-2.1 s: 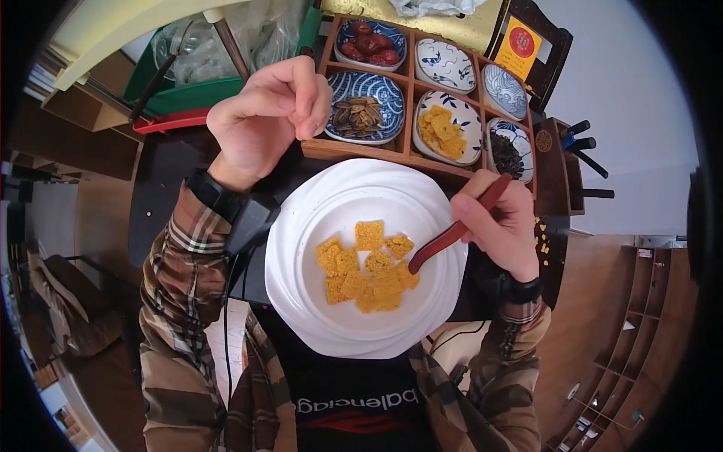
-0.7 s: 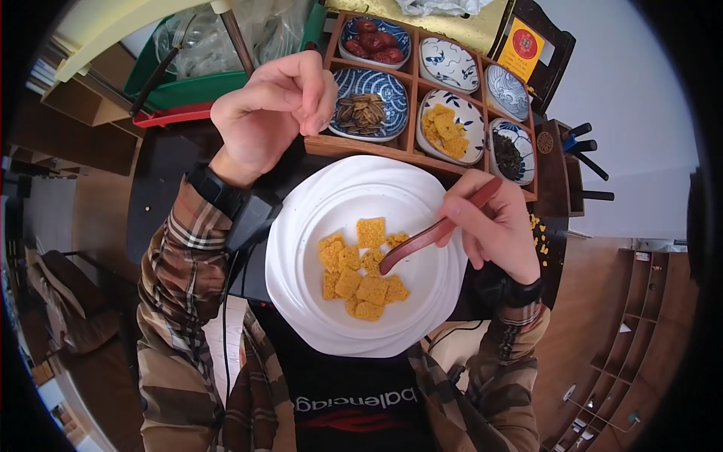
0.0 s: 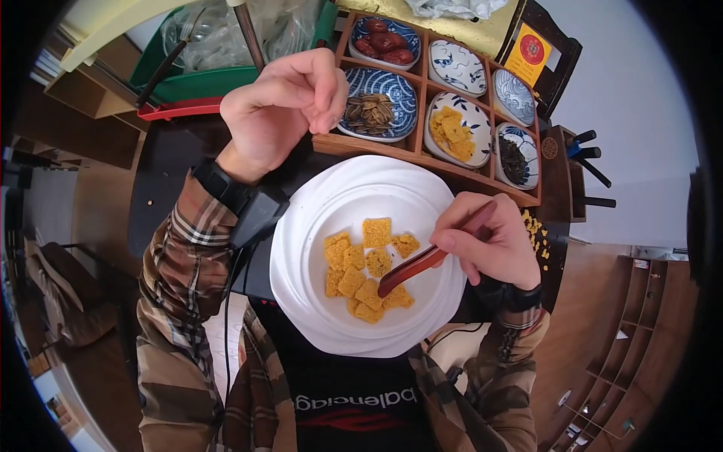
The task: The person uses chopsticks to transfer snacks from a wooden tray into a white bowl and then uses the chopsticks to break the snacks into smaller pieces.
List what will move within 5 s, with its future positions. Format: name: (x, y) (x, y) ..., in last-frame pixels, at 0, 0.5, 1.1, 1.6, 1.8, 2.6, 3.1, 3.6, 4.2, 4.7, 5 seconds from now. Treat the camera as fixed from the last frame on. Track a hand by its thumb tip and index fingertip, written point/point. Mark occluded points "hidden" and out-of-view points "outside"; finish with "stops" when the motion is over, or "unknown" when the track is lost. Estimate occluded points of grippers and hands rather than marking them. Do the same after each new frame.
reddish wooden tongs: (437, 251) (475, 236) (485, 243) (494, 193) (503, 183) (489, 174) (489, 173) (486, 176) (482, 178) (490, 153) (485, 164)
left hand: (303, 91)/(311, 104) (305, 83)/(309, 102) (316, 87)/(291, 124) (289, 83)/(273, 123) (286, 98)/(273, 121) (272, 80)/(292, 91) (275, 87)/(289, 106) (279, 102)/(284, 118) (282, 106)/(282, 117) (306, 93)/(314, 108) (295, 85)/(305, 102)
right hand: (443, 237)/(441, 241) (489, 196)/(486, 215) (496, 202)/(489, 221) (515, 148)/(503, 178) (524, 140)/(514, 168) (518, 138)/(507, 164) (518, 139)/(505, 161) (514, 140)/(503, 163) (505, 145)/(497, 165) (518, 122)/(511, 139) (506, 136)/(509, 146)

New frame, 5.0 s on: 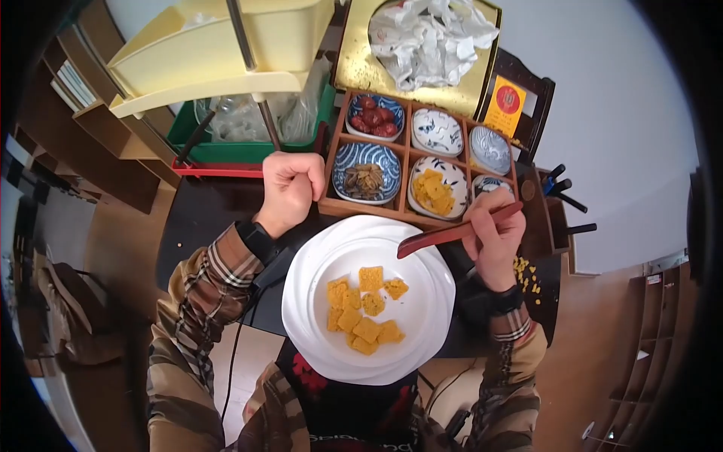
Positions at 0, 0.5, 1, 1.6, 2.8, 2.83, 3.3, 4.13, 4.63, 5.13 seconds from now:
reddish wooden tongs: (459, 232) (439, 246) (430, 260) (430, 271) (431, 284) (432, 280) (437, 274) (427, 274) (454, 242) (505, 197)
square yellow cracker: (366, 329) (366, 329) (366, 329) (366, 329) (391, 311) (391, 309) (391, 307) (388, 311) (393, 273) (440, 200)
square yellow cracker: (364, 345) (364, 345) (364, 345) (364, 345) hidden hidden hidden (403, 299) (403, 292) (403, 292)
broken yellow cracker: (390, 332) (390, 332) (390, 332) (390, 332) (401, 325) (401, 323) (402, 317) stops
left hand: (303, 178)/(313, 194) (307, 183)/(315, 199) (313, 187)/(315, 205) (310, 188)/(319, 203) (312, 191)/(321, 206) stops
right hand: (475, 206)/(479, 212) (454, 223)/(448, 231) (442, 240)/(436, 248) (425, 268)/(433, 258) (420, 278)/(424, 278) (421, 275)/(426, 275) (429, 262)/(434, 268) (424, 262)/(424, 264) (469, 216)/(460, 209) (532, 184)/(518, 190)

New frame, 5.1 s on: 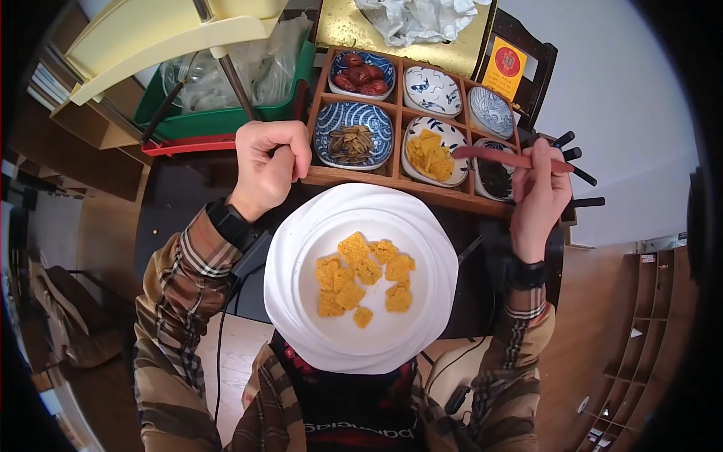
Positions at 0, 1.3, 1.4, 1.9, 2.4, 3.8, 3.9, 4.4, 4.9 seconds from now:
reddish wooden tongs: (512, 159) (433, 249) (429, 248) (427, 247) (465, 204) (456, 221) (447, 227) (432, 257) (427, 276)
square yellow cracker: (398, 269) (381, 288) (377, 289) (370, 291) (391, 230) (434, 159) hidden hidden hidden
broken yellow cracker: (398, 298) (381, 312) (384, 311) (384, 311) (384, 311) (384, 311) (384, 311) (384, 311) (377, 324)
left hand: (290, 151)/(295, 171) (288, 156)/(298, 174) (286, 155)/(297, 172) (285, 157)/(300, 172) (286, 157)/(300, 174) (283, 155)/(284, 158) stops
right hand: (542, 144)/(526, 151) (427, 230)/(435, 234) (422, 237)/(431, 237) (420, 239)/(418, 229) (472, 179)/(468, 161) (466, 201)/(462, 204) (458, 208)/(453, 210) (429, 254)/(432, 251) (426, 278)/(427, 270)

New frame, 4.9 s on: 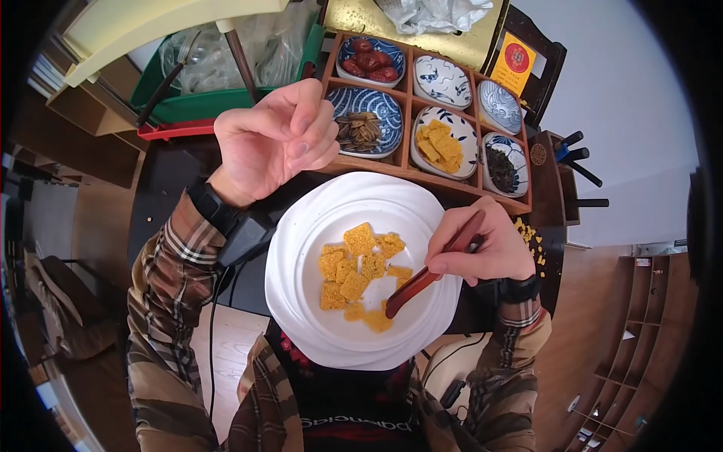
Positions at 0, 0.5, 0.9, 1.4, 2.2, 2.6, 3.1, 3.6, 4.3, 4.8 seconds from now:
reddish wooden tongs: (435, 268) (471, 211) (452, 221) (437, 223) (431, 230) (432, 225) (462, 210) (440, 228) (438, 231) (426, 251)
dark-speckled yellow cracker: (373, 266) (373, 266) (373, 266) (373, 266) (365, 272) (363, 276) (363, 276) (363, 276) (359, 270) (349, 270)
jagged yellow cracker piece: (390, 244) (390, 244) (390, 244) (390, 244) (390, 244) (390, 244) (390, 245) (376, 270) (381, 260) (384, 252)
right hand: (433, 270)/(434, 261) (473, 185)/(475, 195) (450, 209)/(456, 206) (439, 219)/(441, 210) (427, 235)/(436, 216) (430, 236)/(440, 215) (466, 204)/(465, 194) (439, 222)/(440, 214) (432, 238)/(433, 225) (424, 255)/(421, 241)

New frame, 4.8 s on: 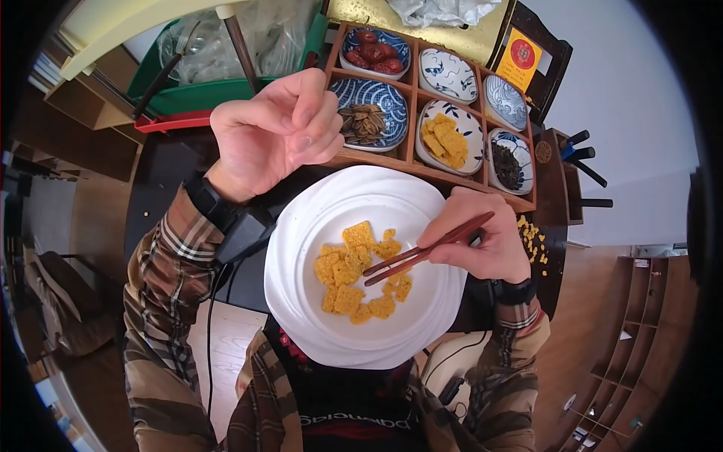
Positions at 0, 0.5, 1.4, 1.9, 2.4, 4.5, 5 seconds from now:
reddish wooden tongs: (429, 249) (427, 244) (420, 264) (424, 259) (431, 235) (439, 258) (444, 264)
broken yellow cracker: (382, 306) (382, 306) (382, 306) (382, 306) (382, 306) (384, 307) (403, 300)
right hand: (428, 253)/(425, 239) (424, 256)/(420, 236) (419, 279)/(415, 259) (424, 265)/(421, 252) (430, 238)/(431, 223) (431, 256)/(435, 248) (435, 268)/(438, 259)

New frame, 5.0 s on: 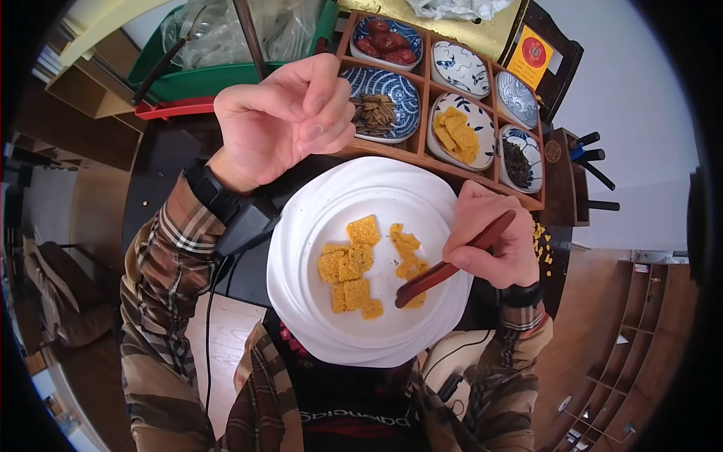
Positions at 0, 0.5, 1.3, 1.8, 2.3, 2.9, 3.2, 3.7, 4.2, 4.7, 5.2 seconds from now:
reddish wooden tongs: (455, 261) (436, 275) (444, 272) (472, 218) (466, 227) (464, 222) (459, 221) (457, 216) (472, 225) (532, 152) (537, 154)
small yellow cracker piece: (372, 308) (370, 309) (391, 302) (381, 301) stops
right hand: (446, 265)/(450, 257) (436, 288)/(435, 271) (436, 283)/(438, 270) (469, 218)/(470, 215) (470, 216)/(470, 212) (468, 209)/(463, 209) (468, 208)/(462, 207) (469, 207)/(463, 201) (485, 205)/(479, 208) (568, 153)/(544, 144) (555, 146)/(542, 142)

